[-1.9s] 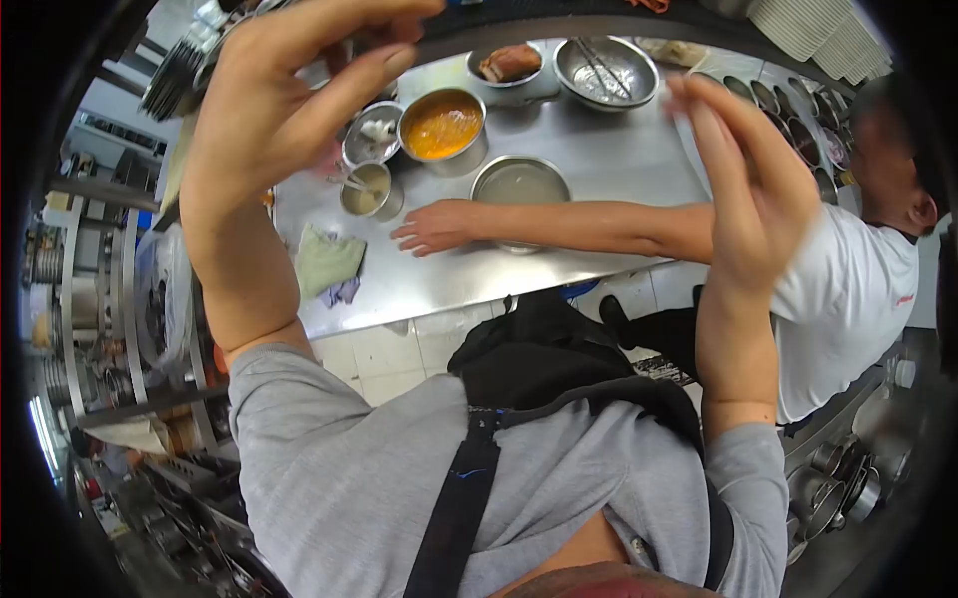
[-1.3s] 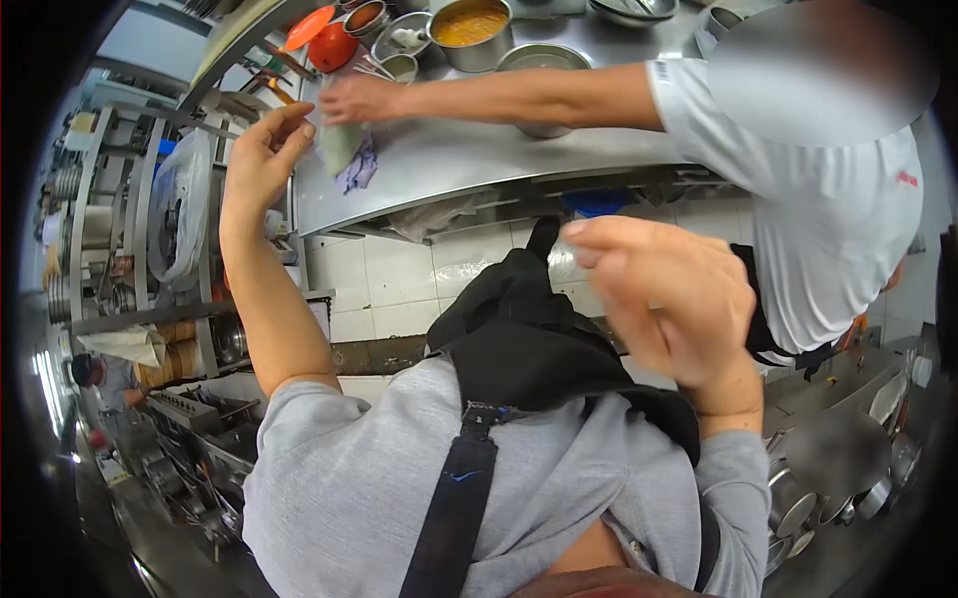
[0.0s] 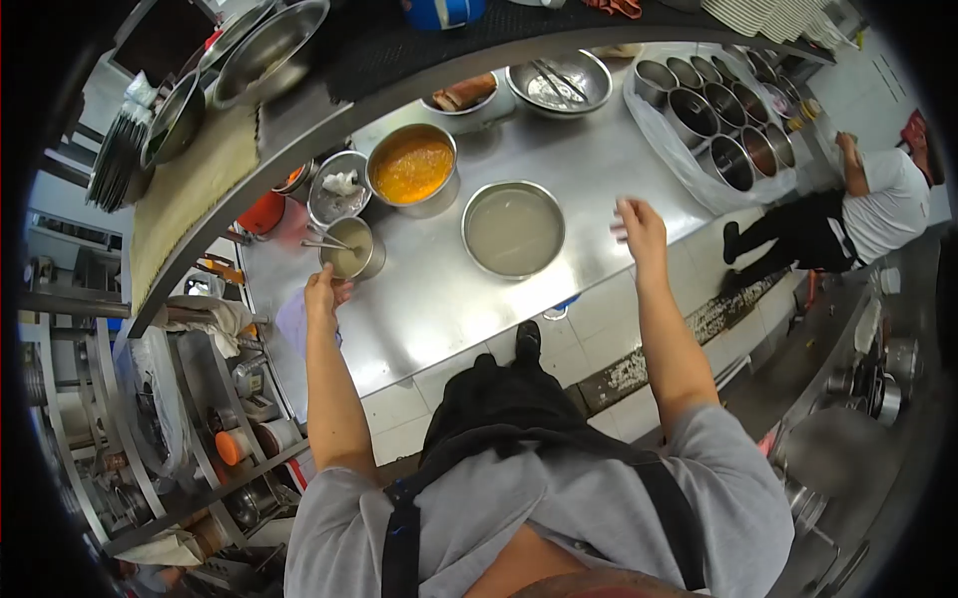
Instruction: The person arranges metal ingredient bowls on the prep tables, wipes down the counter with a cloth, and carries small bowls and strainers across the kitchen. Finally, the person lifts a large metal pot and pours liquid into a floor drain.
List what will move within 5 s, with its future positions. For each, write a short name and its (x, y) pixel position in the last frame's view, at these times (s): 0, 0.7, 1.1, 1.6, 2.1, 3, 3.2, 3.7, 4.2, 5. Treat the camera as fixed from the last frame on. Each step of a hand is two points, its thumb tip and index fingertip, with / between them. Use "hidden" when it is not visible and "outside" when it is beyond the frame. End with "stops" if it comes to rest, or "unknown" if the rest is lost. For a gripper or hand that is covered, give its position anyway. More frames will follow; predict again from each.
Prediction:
small steel pot with spoons: (350, 248) (345, 292) (315, 343) (266, 429) (254, 435) (245, 407) (236, 407) (210, 416) (178, 420) (159, 362)
large steel bowl with colander and tongs: (558, 82) (592, 99) (603, 135) (368, 296) (321, 309) (321, 309) (321, 309) (312, 305) (254, 392) (186, 348)
small mesh strainer bowl with white scraps: (340, 187) (340, 187) (340, 187) (340, 187) (340, 187) (315, 249) (334, 290) (332, 306) (267, 398) (193, 346)
left hand: (329, 263)/(335, 263) (338, 320)/(339, 321) (318, 357)/(319, 364) (277, 435)/(277, 443) (266, 452)/(266, 454) (259, 421)/(259, 430) (252, 420)/(251, 427) (223, 426)/(224, 431) (192, 427)/(190, 432) (173, 365)/(173, 369)
right hand: (622, 197)/(621, 199) (625, 115)/(624, 121) (665, 160)/(661, 157) (420, 294)/(428, 290) (370, 249)/(392, 254) (336, 254)/(343, 256) (369, 286)/(384, 274) (365, 319)/(367, 320) (296, 414)/(298, 403) (209, 352)/(210, 351)

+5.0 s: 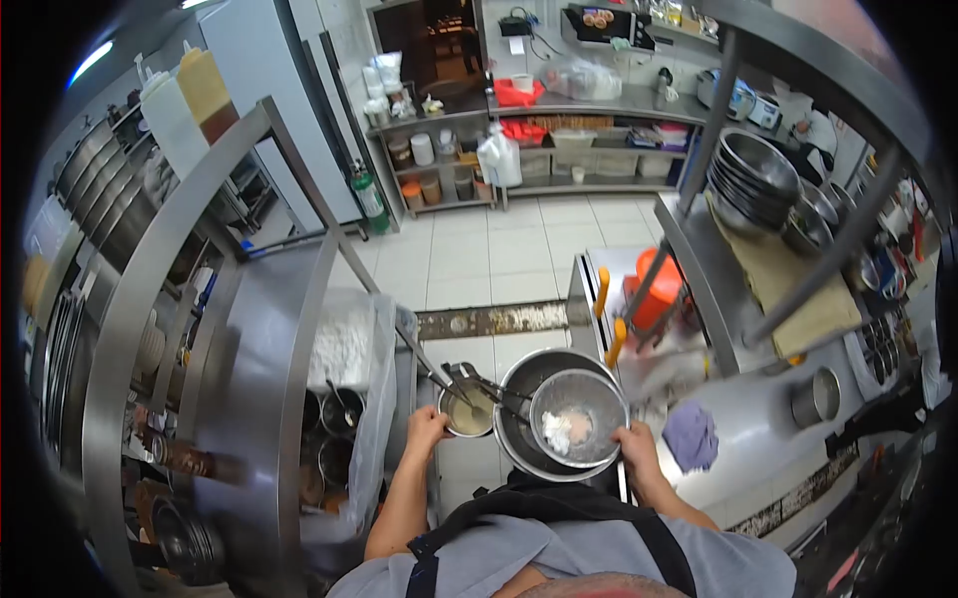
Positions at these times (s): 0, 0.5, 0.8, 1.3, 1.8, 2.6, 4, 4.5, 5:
small steel pot with spoons: (469, 408) (440, 338) (440, 280) (400, 221) (329, 230) (229, 244) (160, 249) stops
large steel bowl with colander and tongs: (554, 414) (507, 259) (503, 201) (482, 156) (372, 146) (254, 171) (169, 222) (162, 230) (160, 230)
small mesh strainer bowl with white scraps: (578, 417) (524, 264) (519, 204) (495, 157) (381, 142) (260, 166) (172, 220) (163, 229) (162, 230)
left hand: (446, 415)/(443, 420) (419, 339)/(417, 346) (421, 285)/(418, 292) (388, 225)/(386, 229) (322, 235)/(323, 237) (227, 245)/(228, 246) (158, 249)/(158, 250) (158, 250)/(159, 252) (203, 282)/(205, 286)
right hand: (615, 432)/(609, 431) (555, 279)/(555, 279) (548, 215)/(546, 216) (518, 162)/(517, 164) (399, 139)/(399, 140) (273, 161)/(274, 161) (178, 218)/(180, 220) (168, 228)/(172, 231) (197, 247)/(202, 246)

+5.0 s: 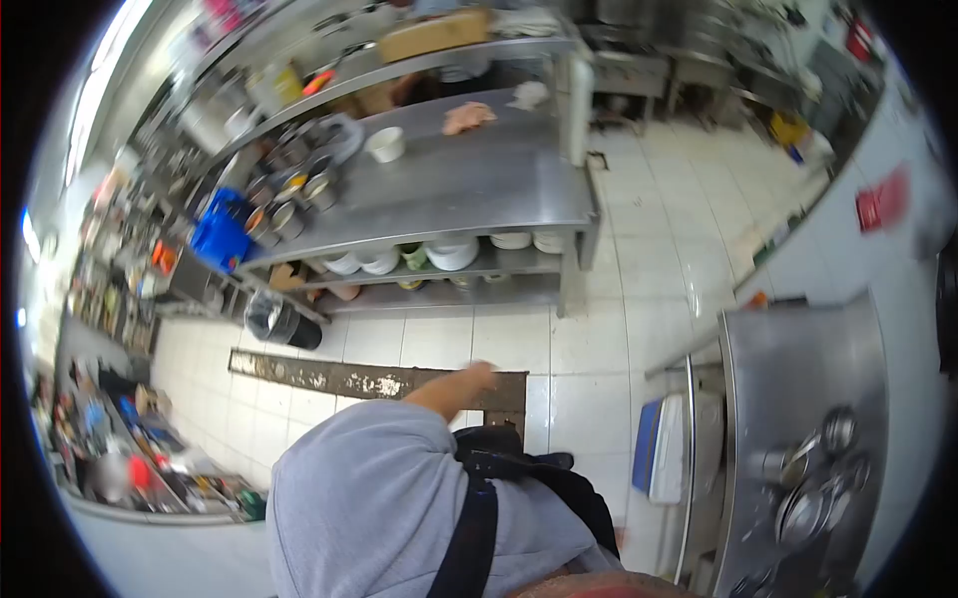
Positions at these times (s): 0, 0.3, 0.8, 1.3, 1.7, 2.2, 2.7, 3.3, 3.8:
left hand: (487, 382)/(484, 378) (301, 385)/(300, 388) (303, 479)/(311, 479) (234, 459)/(239, 464) (251, 470)/(257, 475) (173, 402)/(176, 404) (192, 382)/(195, 384) (192, 251)/(195, 253) (209, 249)/(212, 251)
right hand: (633, 512)/(622, 519) (514, 434)/(523, 443) (332, 417)/(343, 412) (269, 345)/(276, 345) (204, 335)/(206, 332) (227, 317)/(231, 315) (188, 285)/(192, 284) (201, 231)/(205, 231) (215, 187)/(218, 186)

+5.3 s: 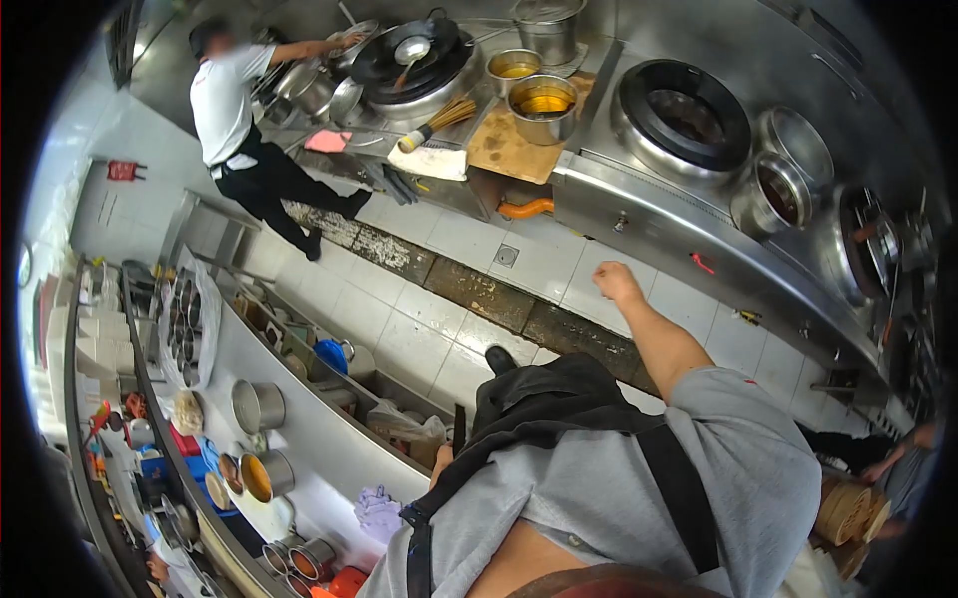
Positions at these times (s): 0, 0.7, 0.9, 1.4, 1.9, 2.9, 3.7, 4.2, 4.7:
mesh skimmer with wire handle: (548, 7) (548, 7) (548, 7) outside (412, 45) (412, 49) (412, 49) (412, 49) hidden
large steel oil pot: (549, 30) (549, 30) (549, 30) (549, 30) (549, 30) (549, 30) (549, 26) (567, 16) (646, 35)
left hand: (455, 451)/(458, 452) (390, 328)/(392, 330) (378, 260)/(380, 260) (367, 291)/(369, 294) (344, 220)/(348, 221) (459, 54)/(464, 58) (517, 17)/(514, 20) outside outside
right hand: (596, 274)/(598, 273) (468, 156)/(474, 162) (466, 69)/(468, 79) (465, 31)/(482, 28) (437, 74)/(441, 65) (582, 138)/(584, 140) (570, 17)/(572, 23) (593, 7)/(594, 13) (675, 30)/(679, 46)

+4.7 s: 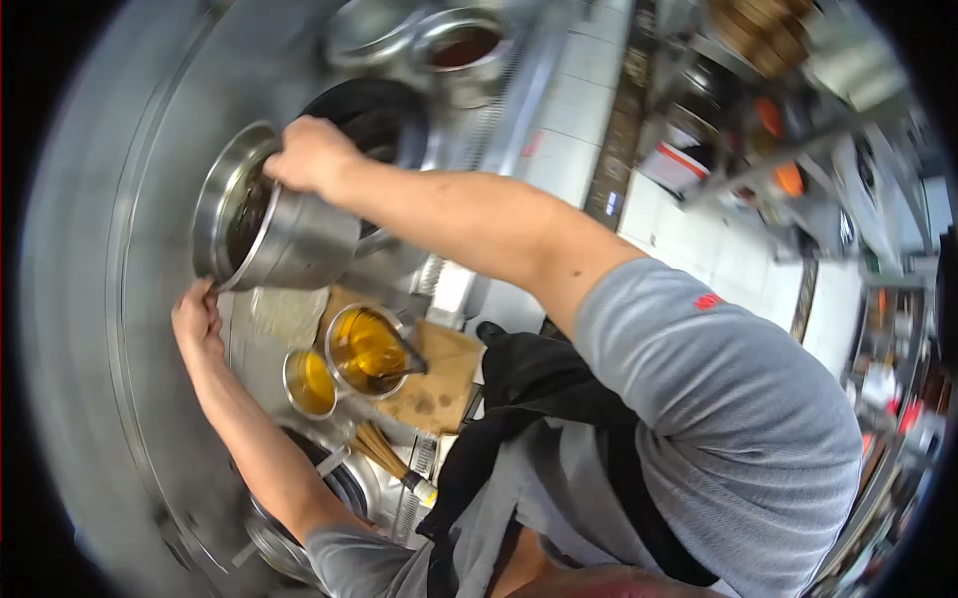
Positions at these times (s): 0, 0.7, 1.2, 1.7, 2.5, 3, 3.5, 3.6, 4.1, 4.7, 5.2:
large steel oil pot: (269, 214) (661, 136) (708, 153) (701, 167) (698, 164) (698, 162) (701, 158) (701, 158) (701, 155) stops
left hand: (209, 273)/(208, 284) (618, 129)/(613, 127) (680, 134)/(675, 131) (681, 146)/(675, 146) (679, 143)/(672, 146) (675, 143)/(669, 144) (678, 139)/(672, 142) (677, 140)/(672, 143) (677, 144)/(671, 146) (674, 149)/(672, 152) (677, 144)/(677, 143)
right hand: (276, 164)/(298, 161) (705, 149)/(704, 155) (732, 175)/(734, 181) (715, 184)/(716, 187) (712, 169)/(711, 170) (713, 162)/(712, 164) (715, 156)/(713, 158) (716, 154)/(714, 156) (717, 145)/(716, 147) (718, 127)/(716, 131) (717, 124)/(715, 128)

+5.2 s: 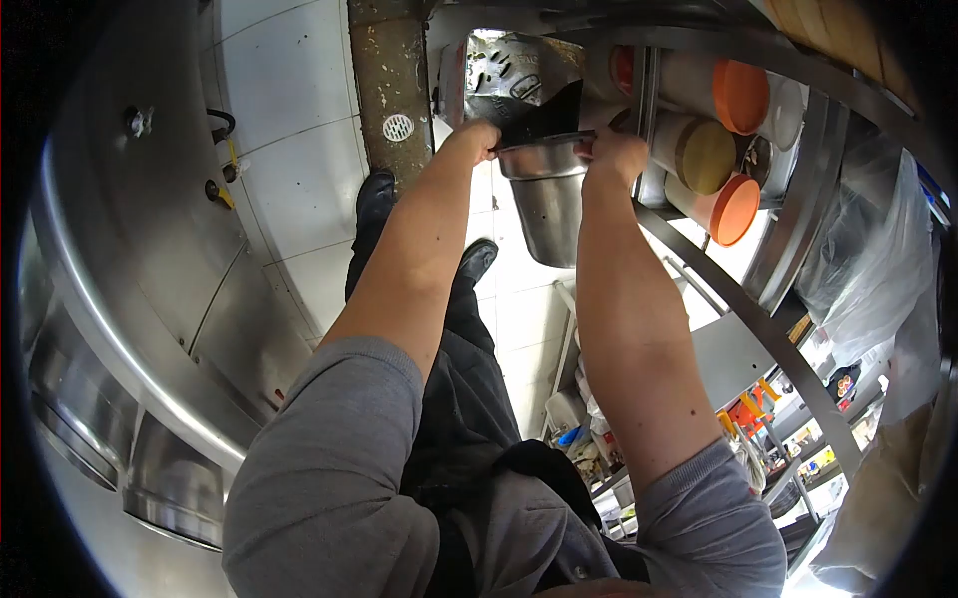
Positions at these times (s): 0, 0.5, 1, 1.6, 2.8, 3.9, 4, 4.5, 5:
large steel oil pot: (551, 196) (546, 301) (459, 549) outside (462, 586) (443, 586) stops
left hand: (499, 137)/(499, 141) (475, 301)/(462, 300) (450, 561)/(441, 560) outside (476, 581)/(476, 578) (448, 566)/(447, 564) (454, 572)/(451, 569) (482, 569)/(478, 564) (461, 538)/(456, 533)
right hand: (598, 120)/(592, 136) (577, 323)/(574, 332) (545, 431)/(553, 418) (462, 510)/(466, 498) (446, 525)/(443, 516) (483, 529)/(486, 522) (483, 524)/(487, 516) (487, 513)/(502, 497) (494, 510)/(497, 504)

